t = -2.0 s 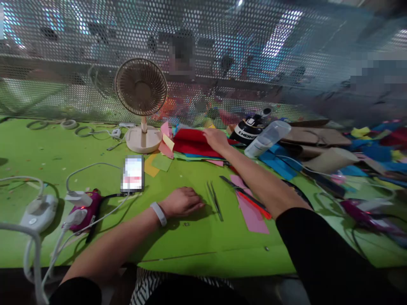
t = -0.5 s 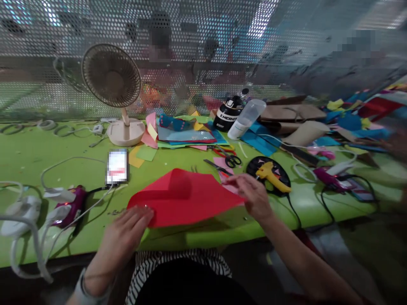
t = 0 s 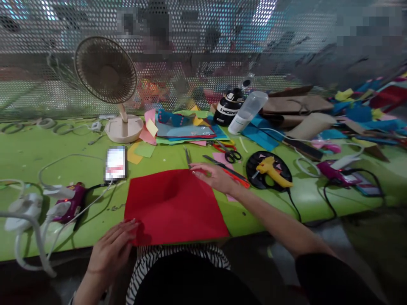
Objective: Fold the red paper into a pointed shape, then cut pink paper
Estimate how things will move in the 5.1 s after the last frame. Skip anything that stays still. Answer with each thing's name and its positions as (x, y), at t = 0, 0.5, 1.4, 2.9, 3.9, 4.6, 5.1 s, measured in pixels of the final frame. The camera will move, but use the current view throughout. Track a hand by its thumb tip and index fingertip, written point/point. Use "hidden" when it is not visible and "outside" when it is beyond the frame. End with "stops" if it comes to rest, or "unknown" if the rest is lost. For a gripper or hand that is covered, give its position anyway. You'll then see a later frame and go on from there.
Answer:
red paper sheet: (175, 208) (177, 206) (177, 204) (183, 202) (184, 204) (170, 194) (165, 193)
metal tweezers: (189, 159) (191, 156) (196, 154) stops
right hand: (193, 172)/(189, 169) (188, 176)/(186, 165) (192, 183)/(191, 176) (197, 173)/(197, 167) (217, 185)/(210, 164) (207, 190)/(207, 193) (187, 180)/(190, 181)

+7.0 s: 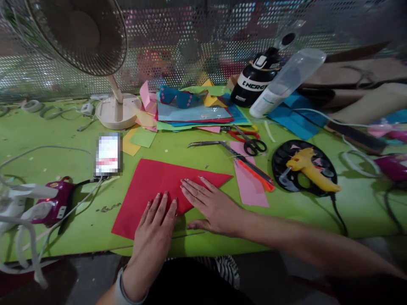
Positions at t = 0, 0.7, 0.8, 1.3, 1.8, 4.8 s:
red paper sheet: (164, 190) (164, 192) (162, 191) (162, 190) (164, 189) (166, 198)
left hand: (167, 219)/(174, 201) (178, 222)/(182, 203) (180, 223)/(183, 203) (179, 224)/(182, 203) (181, 229)/(183, 204) unknown

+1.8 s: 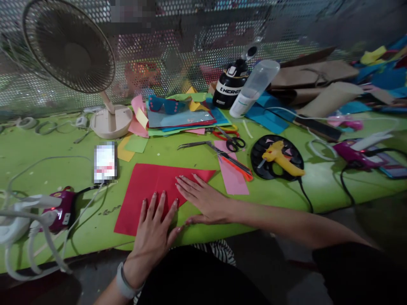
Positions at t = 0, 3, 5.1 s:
red paper sheet: (159, 190) (162, 197) (159, 189)
right hand: (186, 224)/(176, 186) (182, 219)/(169, 193) (188, 214)/(175, 192)

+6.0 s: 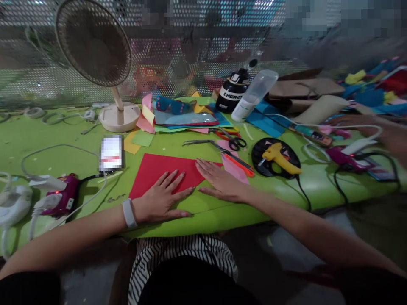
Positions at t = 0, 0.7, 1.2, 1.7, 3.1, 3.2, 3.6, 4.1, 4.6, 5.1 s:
red paper sheet: (167, 174) (166, 169) (165, 167) (185, 152) (177, 189) (177, 188) (178, 188) (171, 141) (196, 169) (181, 166)
left hand: (188, 217)/(195, 188) (170, 190)/(178, 181) (168, 188)/(181, 178) (154, 156)/(157, 157) (172, 194)/(174, 171) (172, 196)/(174, 172) (173, 182)/(171, 156) (151, 147)/(158, 126) (166, 163)/(186, 143) (149, 191)/(165, 182)

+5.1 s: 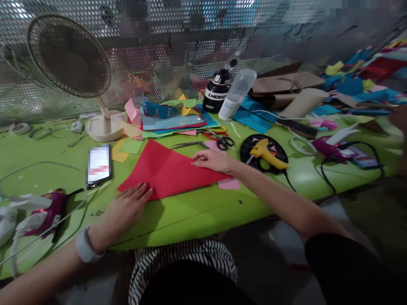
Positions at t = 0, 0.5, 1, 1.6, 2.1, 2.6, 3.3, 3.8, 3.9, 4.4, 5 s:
red paper sheet: (169, 172) (164, 174) (163, 174) (164, 173) (163, 172) (161, 171) (162, 169) (161, 172) (160, 171) (164, 175) (164, 176)
left hand: (137, 201)/(153, 190) (188, 208)/(187, 179) (188, 209)/(188, 181) (188, 209)/(187, 180) (187, 208)/(186, 181) (187, 209)/(186, 180) (187, 209)/(186, 180) (187, 211)/(187, 179) (188, 212)/(190, 180) (179, 224)/(181, 188) (150, 232)/(144, 201)
right hand: (190, 165)/(192, 163) (188, 168)/(191, 168) (188, 165)/(191, 169) (188, 164)/(192, 168) (188, 162)/(196, 168) (202, 168)/(207, 169) (195, 213)/(191, 179) (213, 203)/(215, 173) (206, 204)/(207, 172) (200, 218)/(198, 181) (177, 166)/(179, 156)

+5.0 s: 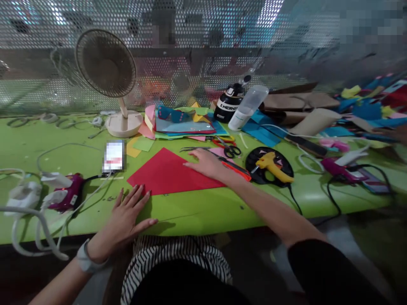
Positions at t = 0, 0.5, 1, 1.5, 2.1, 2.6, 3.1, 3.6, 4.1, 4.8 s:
red paper sheet: (172, 174) (175, 177) (192, 140) (186, 147) (189, 189) (191, 175) stops
left hand: (154, 222)/(151, 193) (155, 215)/(149, 187) (154, 167)/(131, 148) (164, 149)/(164, 143) (154, 194)/(173, 194) (166, 186)/(158, 190) (166, 178)/(161, 174) (195, 212)/(195, 183) stops
right hand: (185, 166)/(187, 157) (181, 169)/(189, 167) (209, 147)/(215, 140) (229, 148)/(228, 144) (213, 184)/(195, 184) (209, 182)/(205, 182) (199, 168)/(204, 170) (199, 168)/(202, 168) (203, 168)/(204, 162) (189, 208)/(185, 181)

